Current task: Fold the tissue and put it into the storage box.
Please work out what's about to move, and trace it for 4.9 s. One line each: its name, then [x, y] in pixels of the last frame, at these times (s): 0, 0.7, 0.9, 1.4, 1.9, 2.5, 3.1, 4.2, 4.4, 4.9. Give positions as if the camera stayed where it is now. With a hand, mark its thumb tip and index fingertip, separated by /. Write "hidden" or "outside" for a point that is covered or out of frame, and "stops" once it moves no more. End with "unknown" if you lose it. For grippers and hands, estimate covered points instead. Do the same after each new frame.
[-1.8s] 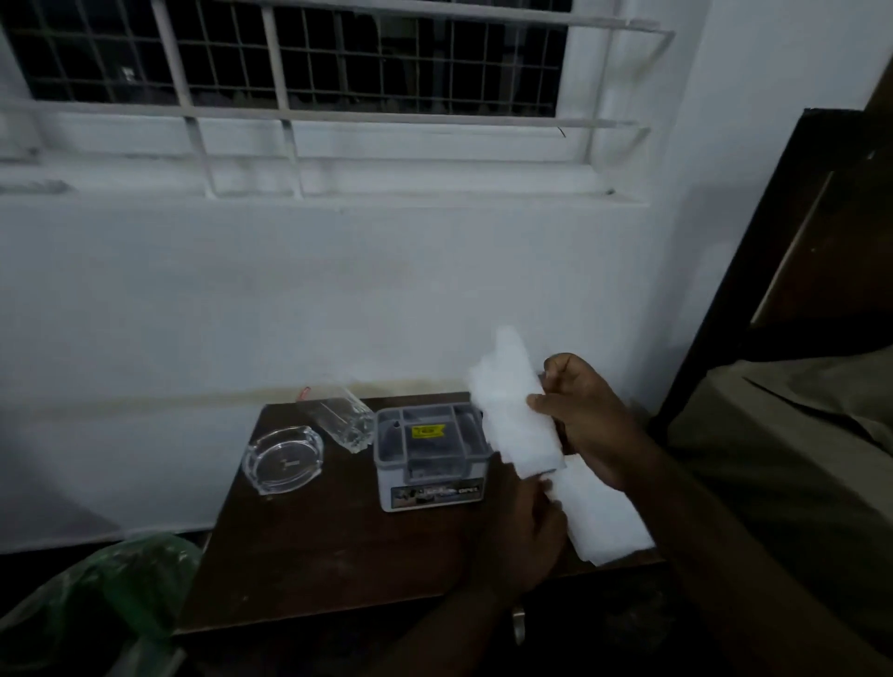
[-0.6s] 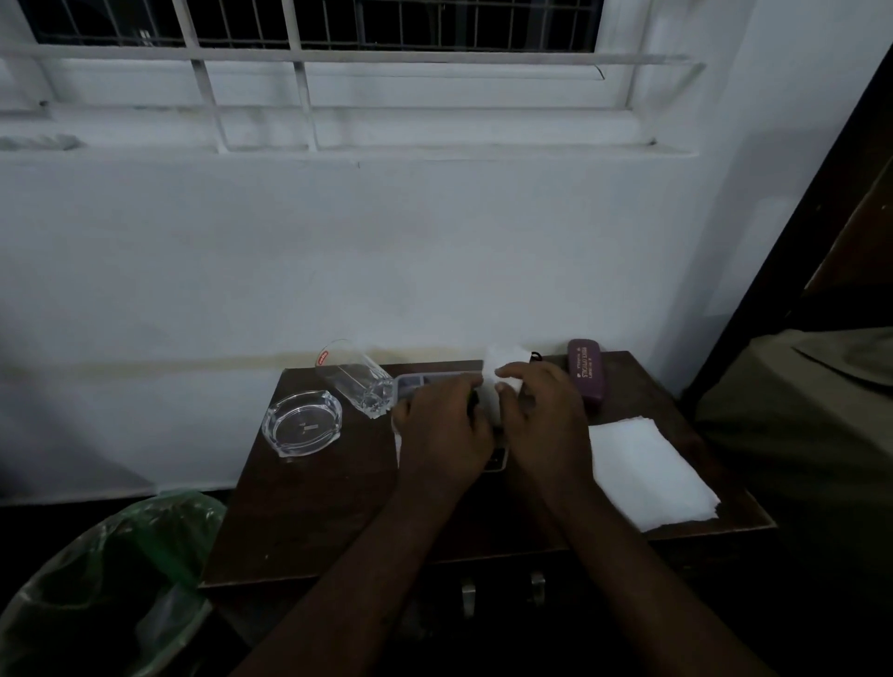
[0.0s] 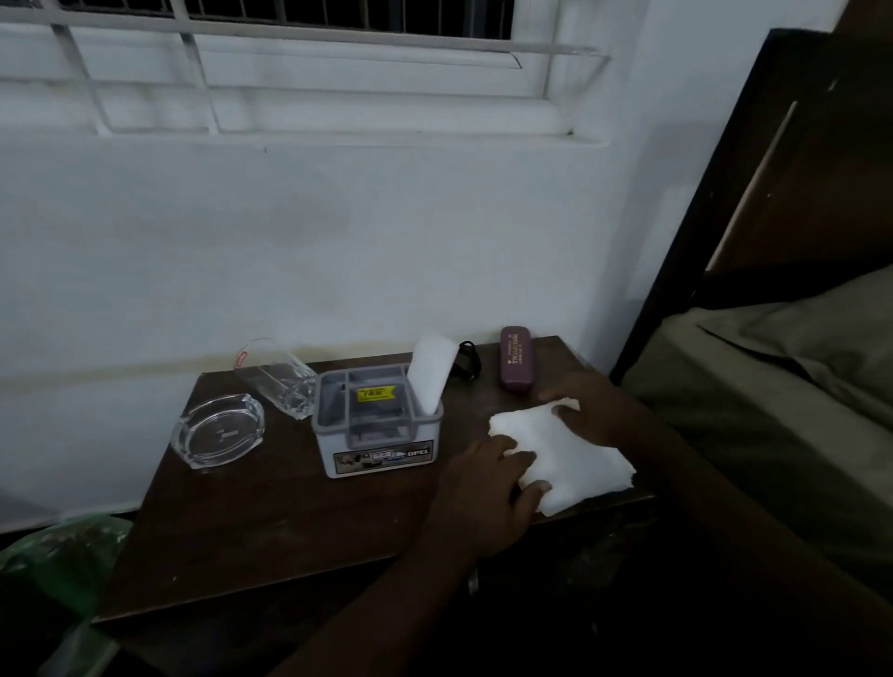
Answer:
white paper tissue: [561, 455] [562, 456] [561, 457] [552, 450] [553, 452] [494, 403] [363, 303] [364, 346] [359, 332] [362, 337]
left hand: [543, 485]/[533, 460] [543, 489]/[534, 463] [544, 489]/[535, 463] [545, 491]/[523, 439] [527, 496]/[523, 484] [499, 440]/[441, 396] [349, 318]/[356, 317] [339, 360]/[347, 351] [335, 350]/[352, 344] [353, 364]/[360, 334]
right hand: [557, 407]/[545, 398] [547, 420]/[534, 400] [546, 423]/[538, 407] [583, 473]/[571, 468] [556, 462]/[547, 448] [513, 389]/[510, 386] [399, 313]/[382, 310] [382, 326]/[383, 283] [390, 369]/[381, 275] [381, 374]/[376, 339]

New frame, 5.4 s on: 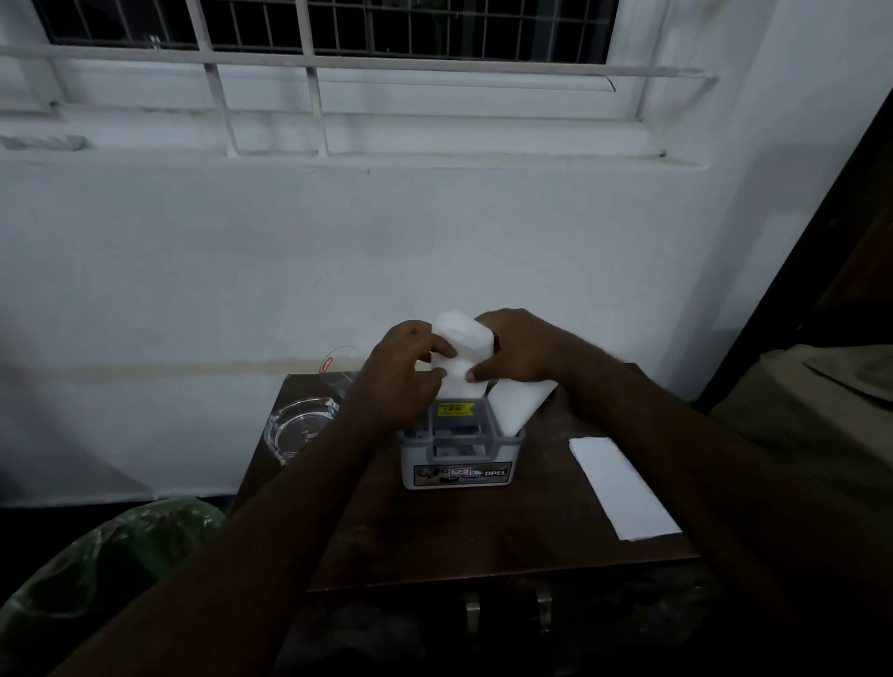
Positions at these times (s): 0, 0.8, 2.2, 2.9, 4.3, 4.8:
white paper tissue: [622, 489] [622, 489] [670, 500] [670, 511] [409, 363] [406, 393]
left hand: [435, 375]/[445, 355] [439, 392]/[432, 408] [619, 489]/[628, 486] [653, 528]/[640, 531] [414, 378]/[407, 346] [433, 442]/[410, 371]
right hand: [466, 376]/[461, 342] [461, 383]/[442, 340] [687, 480]/[677, 474] [647, 497]/[647, 495] [422, 362]/[426, 360] [478, 415]/[468, 406]

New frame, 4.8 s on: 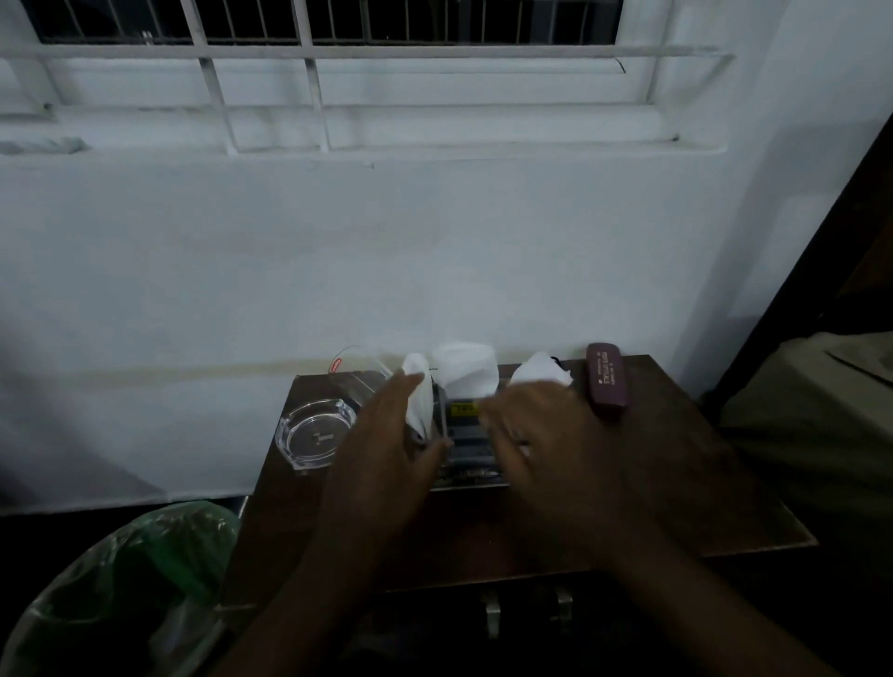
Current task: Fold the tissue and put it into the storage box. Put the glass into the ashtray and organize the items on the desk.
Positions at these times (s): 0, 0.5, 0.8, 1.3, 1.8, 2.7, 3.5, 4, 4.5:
white paper tissue: [419, 394] [426, 329] stops
gray plastic storage box: [467, 440] [477, 400] [470, 376] [458, 371] [467, 370] [467, 370] [467, 370] [467, 370] [459, 375]
clear drinking glass: [357, 377] [357, 377] [357, 377] [357, 377] [372, 392] [337, 353] stops
clear glass ashtray: [317, 433] [317, 433] [317, 433] [317, 433] [322, 431] [350, 394] stops
left hand: [449, 445]/[423, 372] [453, 414]/[451, 380] [448, 380]/[444, 358] [428, 377]/[414, 336] [361, 462]/[255, 397] [376, 399]/[304, 361] [376, 404]/[307, 362] [430, 401]/[403, 375] [444, 414]/[431, 372]
right hand: [495, 417]/[484, 408] [507, 427]/[493, 411] [491, 401]/[487, 385] [475, 360]/[470, 333] [322, 392]/[356, 361] [306, 358]/[346, 309] [310, 367]/[358, 314] [505, 384]/[566, 357] [473, 412]/[497, 369]

